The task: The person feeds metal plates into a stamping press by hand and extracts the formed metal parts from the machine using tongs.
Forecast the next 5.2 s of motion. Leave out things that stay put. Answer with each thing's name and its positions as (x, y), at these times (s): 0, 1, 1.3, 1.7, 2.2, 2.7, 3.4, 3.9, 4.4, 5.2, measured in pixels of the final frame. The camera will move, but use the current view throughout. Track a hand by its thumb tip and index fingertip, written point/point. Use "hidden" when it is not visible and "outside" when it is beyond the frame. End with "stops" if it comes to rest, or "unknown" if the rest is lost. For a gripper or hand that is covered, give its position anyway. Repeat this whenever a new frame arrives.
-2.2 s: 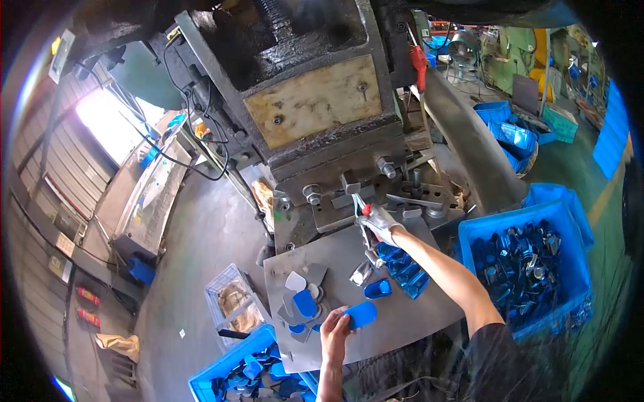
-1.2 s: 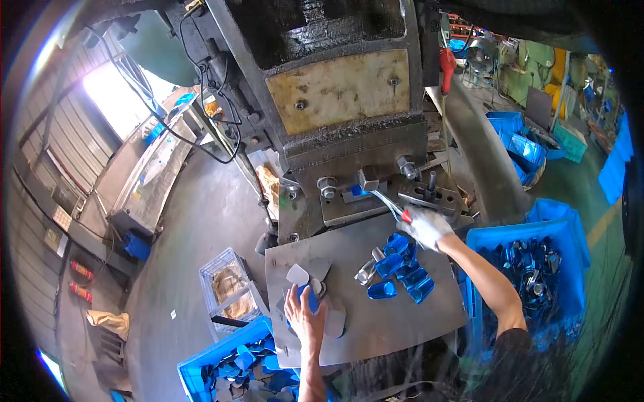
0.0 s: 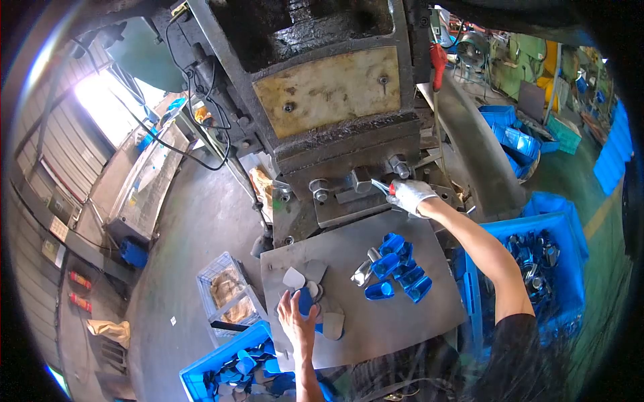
red-handled metal tongs: (385, 188) (452, 277) (455, 288) (522, 316) (533, 354) (529, 363) (523, 347) (529, 344) (478, 391) hidden
left hand: (313, 308)/(298, 294) (343, 332)/(343, 317) (353, 335)/(356, 322) (386, 357)/(393, 352) (413, 384)/(422, 379) (423, 385)/(430, 382) (422, 379)/(428, 376) (424, 384)/(430, 380) (387, 395)/(391, 391) (371, 333)/(375, 327)
right hand: (392, 201)/(399, 197) (457, 302)/(452, 303) (459, 321)/(452, 314) (505, 355)/(500, 337) (514, 384)/(511, 369) (511, 389)/(510, 376) (507, 373)/(504, 362) (513, 370)/(511, 356) outside/(481, 396) (481, 259)/(483, 249)

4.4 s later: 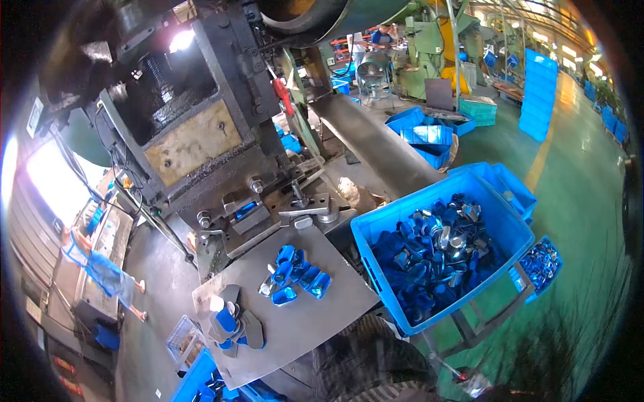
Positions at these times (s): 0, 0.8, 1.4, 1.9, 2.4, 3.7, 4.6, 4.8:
red-handled metal tongs: (448, 367) hidden hidden hidden hidden (299, 280) (262, 219) (264, 216)
blue-coated metal plate: (225, 320) (225, 320) (225, 320) (225, 320) (225, 320) (259, 297) (236, 215) (235, 215)
left hand: (320, 389)/(321, 383) (280, 330)/(281, 324) (294, 377)/(294, 371) outside (233, 327)/(217, 307) (245, 302)/(247, 294) (233, 324)/(218, 313) (232, 324)/(218, 313)
right hand: (457, 378)/(456, 370) (364, 239)/(365, 230) (370, 256)/(370, 245) (430, 331)/(429, 322) (443, 364)/(445, 357) (311, 304)/(318, 292) (266, 231)/(275, 228) (268, 227)/(278, 225)

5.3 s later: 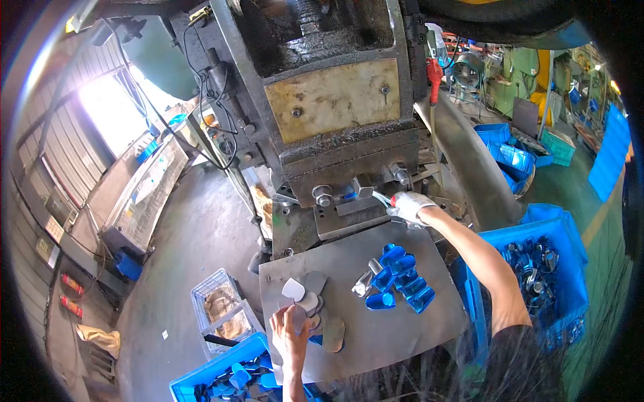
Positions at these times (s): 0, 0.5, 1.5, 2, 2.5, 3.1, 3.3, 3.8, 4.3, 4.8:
red-handled metal tongs: (386, 200) (410, 283) (401, 275) (372, 218) (411, 309) (389, 222) (376, 214) (380, 210) (391, 225) (411, 294)
blue-coated metal plate: (348, 197) (348, 197) (348, 198) (348, 199) (362, 271) stops
blue-coated metal plate: hidden (297, 314) (316, 312) (335, 310) (337, 317) (349, 201) stops
blue-coated metal plate: hidden hidden hidden hidden hidden (347, 319) (352, 330) (353, 336) (346, 333) (358, 327)
left hand: (310, 322)/(294, 307) (310, 319)/(291, 306) (306, 313)/(302, 307) (331, 315)/(324, 302) (340, 300)/(346, 302) (345, 315)/(345, 302) (348, 325)/(349, 312) (350, 330)/(351, 319) (339, 328)/(339, 318) (350, 324)/(346, 318)
right hand: (391, 212)/(399, 214) (422, 305)/(420, 302) (409, 300)/(414, 298) (371, 235)/(372, 239) (429, 325)/(430, 309) (395, 247)/(405, 242) (382, 233)/(391, 228) (384, 226)/(393, 220) (399, 242)/(406, 244) (427, 321)/(422, 316)

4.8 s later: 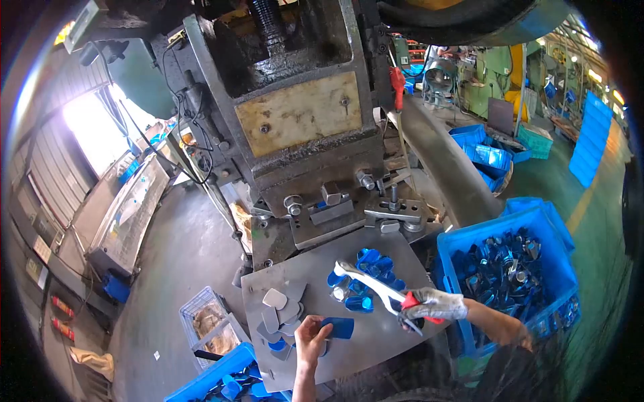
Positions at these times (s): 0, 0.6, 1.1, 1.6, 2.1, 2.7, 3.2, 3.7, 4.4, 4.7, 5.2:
red-handled metal tongs: (384, 291) (394, 281) (350, 222) (393, 266) (376, 265) (356, 213) (360, 206) (374, 280) (381, 293) (371, 251) (341, 219)
blue-coated metal plate: (321, 206) (321, 206) (321, 206) (362, 247) (367, 258) (367, 258) (367, 258) (367, 258) (367, 258) hidden hidden
blue-coated metal plate: (337, 328) (330, 310) (326, 315) (325, 304) (330, 245) (320, 205) stops
blue-coated metal plate: hidden hidden hidden hidden hidden (278, 297) (279, 300) (272, 295) (310, 308) (317, 308) (321, 306)
left hand: (330, 326)/(326, 321) (321, 313)/(317, 308) (328, 322)/(321, 305) (321, 309)/(313, 297) (301, 310)/(281, 294) (290, 303)/(272, 292) (288, 305)/(272, 292) (264, 300)/(264, 289) (307, 309)/(300, 297) (320, 315)/(308, 297) (311, 311)/(311, 304)
right hand: (403, 317)/(398, 313) (405, 305)/(406, 301) (349, 238)/(352, 240) (400, 290)/(406, 282) (388, 285)/(398, 274) (359, 227)/(369, 225) (364, 215)/(372, 220) (387, 295)/(396, 294) (396, 315)/(399, 310) (379, 272)/(381, 271) (341, 235)/(344, 237)

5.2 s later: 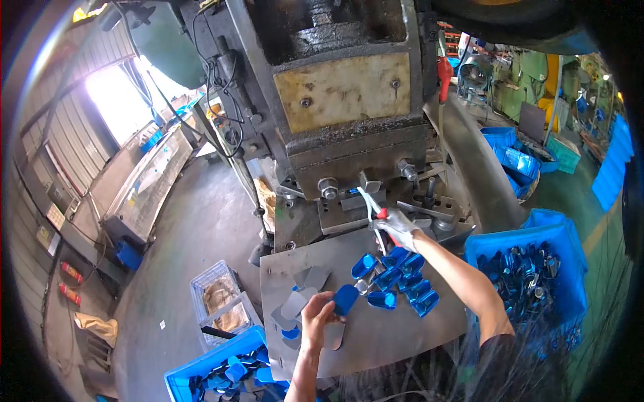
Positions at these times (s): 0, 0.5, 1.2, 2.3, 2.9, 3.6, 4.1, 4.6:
red-handled metal tongs: (374, 208) (400, 304) (386, 206) (402, 277) (402, 288) (373, 208) (408, 304) (396, 219)
blue-coated metal plate: (354, 190) (380, 253) (380, 253) (380, 253) (380, 253) hidden hidden hidden
blue-coated metal plate: (344, 299) (356, 291) (355, 191) (354, 191) (354, 191) (354, 191) (380, 254) (380, 254)
blue-coated metal plate: hidden hidden hidden hidden (293, 304) (337, 307) (348, 292) (359, 197)
left hand: (333, 303)/(334, 295) (342, 291)/(346, 284) (312, 309)/(299, 292) (303, 312)/(290, 290) (296, 310)/(291, 305) (335, 312)/(327, 291) (336, 287)/(337, 282) (320, 309)/(311, 292)
right hand: (373, 225)/(375, 228) (419, 320)/(424, 304) (390, 222)/(397, 217) (414, 299)/(418, 296) (414, 308)/(418, 306) (371, 224)/(374, 229) (423, 321)/(429, 305) (404, 241)/(413, 235)

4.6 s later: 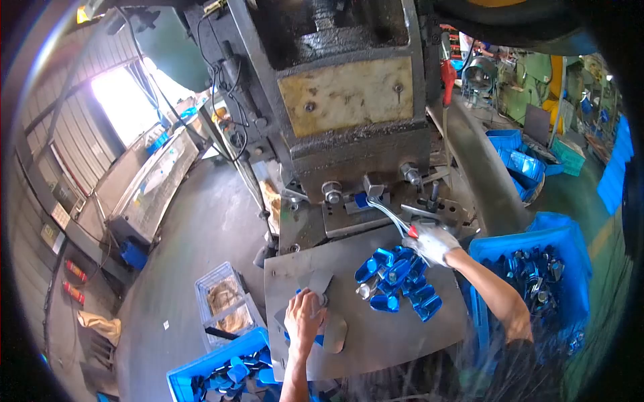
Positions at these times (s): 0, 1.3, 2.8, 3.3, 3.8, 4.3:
red-handled metal tongs: (399, 222) (403, 240) (381, 209) (400, 309) (391, 210) (398, 205)
blue-coated metal plate: (362, 200) (361, 194) (360, 193) (383, 255) stops
blue-coated metal plate: hidden (315, 305) (337, 301) (355, 290) (357, 195) (359, 196)
left hand: (323, 311)/(314, 295) (321, 312)/(313, 299) (325, 303)/(328, 294) (341, 290)/(344, 283) (326, 291)/(316, 276) (328, 291)/(319, 276)
right hand: (407, 244)/(416, 238) (411, 259)/(419, 261) (380, 227)/(382, 231) (419, 324)/(427, 308) (398, 231)/(407, 226) (401, 221)/(410, 219)

